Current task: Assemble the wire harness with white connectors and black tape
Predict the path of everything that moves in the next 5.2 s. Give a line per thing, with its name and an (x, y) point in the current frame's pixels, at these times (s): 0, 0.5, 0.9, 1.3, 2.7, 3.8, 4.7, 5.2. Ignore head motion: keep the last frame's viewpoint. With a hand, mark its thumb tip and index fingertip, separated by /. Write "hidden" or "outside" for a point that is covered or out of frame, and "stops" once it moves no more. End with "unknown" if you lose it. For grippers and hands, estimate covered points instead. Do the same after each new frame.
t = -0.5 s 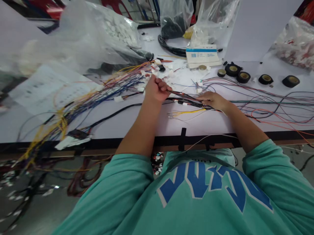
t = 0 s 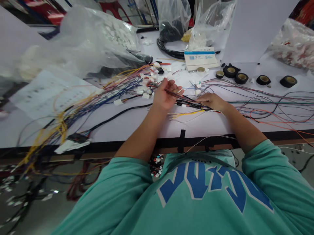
wire bundle with white connector: (185, 99) (211, 86) (210, 85) (209, 87) (201, 80) (201, 81) (206, 82) (209, 81)
black tape roll: (241, 78) (241, 78) (241, 78) (241, 78) (210, 101) (207, 82) hidden hidden
left hand: (164, 76)/(170, 81) (221, 88)/(212, 94) (211, 89)/(205, 89) (209, 92)/(207, 93) (212, 86)/(206, 89) (211, 86)/(207, 82) (204, 80)/(201, 84) (210, 82)/(204, 88)
right hand: (199, 103)/(193, 104) (214, 80)/(208, 71) (210, 74)/(216, 82) (212, 78)/(215, 83) (202, 90)/(207, 94) (210, 84)/(209, 91) (204, 86)/(211, 94) (205, 86)/(214, 94)

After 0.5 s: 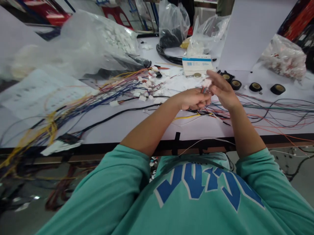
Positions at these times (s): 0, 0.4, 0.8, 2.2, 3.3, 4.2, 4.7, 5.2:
wire bundle with white connector: (206, 91) (206, 90) (205, 93) (197, 86) (197, 87) (202, 88) (204, 87) (201, 89)
black tape roll: (236, 84) (236, 84) (236, 84) (205, 105) (203, 88) hidden hidden hidden
left hand: (215, 94)/(206, 100) (206, 94)/(201, 94) (204, 97)/(202, 98) (207, 92)/(201, 94) (206, 92)/(202, 88) (199, 86)/(197, 89) (205, 88)/(199, 93) (202, 87)/(196, 92)
right hand: (208, 87)/(203, 78) (206, 81)/(211, 88) (208, 84)/(210, 89) (198, 95)/(203, 99) (205, 89)/(205, 96) (200, 92)/(206, 99) (200, 91)/(208, 99) (200, 94)/(198, 95)

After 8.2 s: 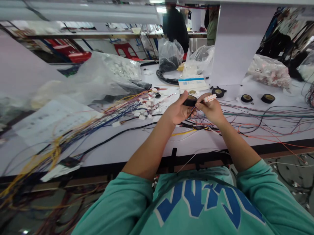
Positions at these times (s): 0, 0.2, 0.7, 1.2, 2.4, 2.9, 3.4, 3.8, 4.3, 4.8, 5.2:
wire bundle with white connector: (200, 104) (204, 101) (199, 105) (167, 94) (153, 106) (156, 103) (158, 106) (162, 110) (159, 105) (161, 108) (165, 107)
black tape roll: (190, 101) (188, 99) (198, 116) (181, 103) (175, 110) (173, 122) (169, 123) (180, 111) (172, 122) (176, 120) (180, 122)
left hand: (189, 89)/(194, 100) (195, 99)/(195, 100) (197, 109)/(192, 113) (175, 99)/(172, 102) (160, 109)/(159, 116) (162, 103)/(166, 104) (169, 109)/(168, 111) (169, 112)/(171, 113) (169, 106)/(170, 110) (169, 111)/(171, 114) (169, 106)/(172, 108)
right hand: (192, 103)/(197, 107) (194, 99)/(199, 104) (189, 108)/(197, 109) (176, 106)/(175, 103) (172, 111)/(173, 110) (172, 116)/(172, 116) (167, 129)/(168, 133) (176, 111)/(175, 111) (175, 127)/(171, 130) (180, 114)/(176, 113) (183, 120)/(181, 119)

